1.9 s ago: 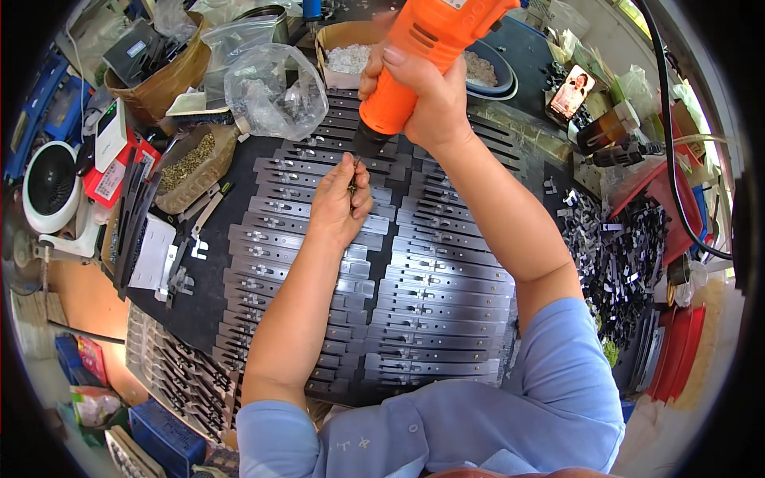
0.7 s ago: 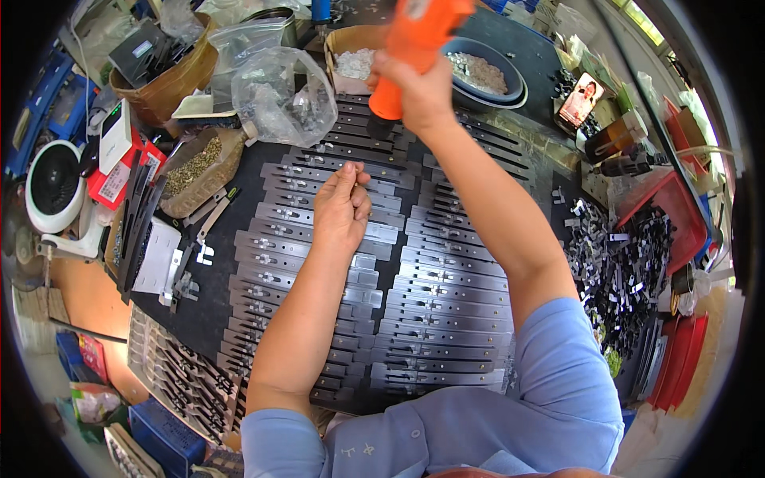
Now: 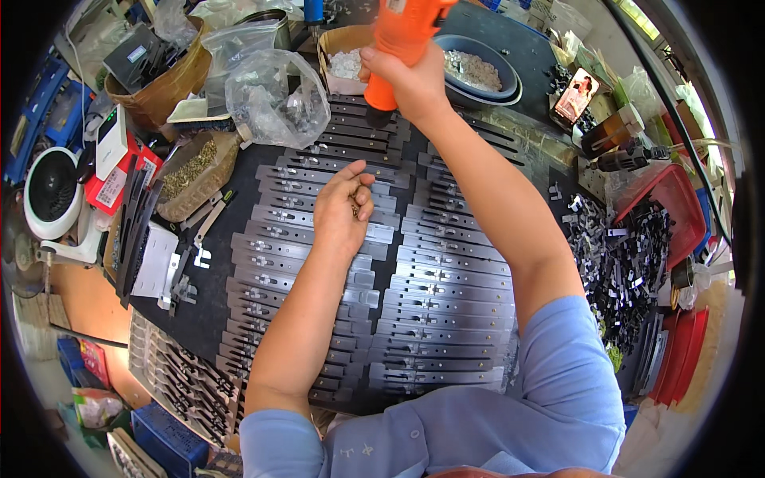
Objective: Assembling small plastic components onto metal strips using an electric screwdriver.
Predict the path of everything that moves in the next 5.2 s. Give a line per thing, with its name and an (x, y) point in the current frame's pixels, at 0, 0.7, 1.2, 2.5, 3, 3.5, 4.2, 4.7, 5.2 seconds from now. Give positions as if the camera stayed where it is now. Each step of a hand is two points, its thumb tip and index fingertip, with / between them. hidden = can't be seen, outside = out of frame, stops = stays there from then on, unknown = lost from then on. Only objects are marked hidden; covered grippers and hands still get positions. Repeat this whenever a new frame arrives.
orange electric screwdriver: (398, 48) (386, 47) (400, 59) (400, 45) (412, 53) (419, 55) (397, 32) (397, 36) (412, 55)
right hand: (366, 55)/(368, 37) (355, 60)/(363, 46) (364, 58)/(367, 35) (371, 51)/(380, 41) (381, 48)/(382, 33) (392, 50)/(389, 30) (371, 36)/(382, 31) (371, 38)/(381, 33) (385, 47)/(384, 33)

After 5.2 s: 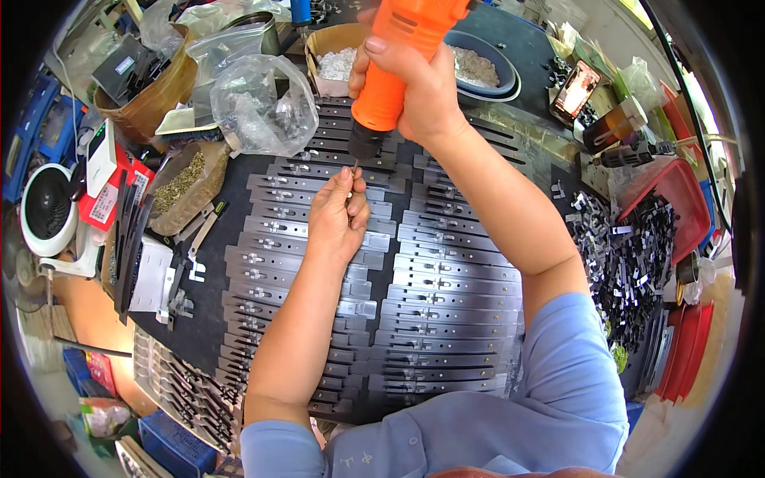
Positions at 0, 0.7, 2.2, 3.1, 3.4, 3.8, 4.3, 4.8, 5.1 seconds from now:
orange electric screwdriver: (399, 53) (403, 21) (667, 178) (647, 151) (650, 156) (651, 164) (652, 175) stops
left hand: (343, 169)/(356, 174) (341, 170)/(356, 164) (316, 149)/(333, 149) (324, 11)/(336, 19) (339, 16)/(352, 22) (334, 83)/(343, 92) (179, 124)/(193, 124) (277, 331)/(243, 292) (261, 348)/(229, 313)
right hand: (368, 45)/(368, 30) (374, 21)/(385, 16) (648, 161)/(661, 166) (625, 153)/(646, 157) (627, 158)/(650, 161) (624, 176)/(645, 169) (610, 241)/(621, 210) (486, 412)/(469, 379) (362, 477)/(340, 453)

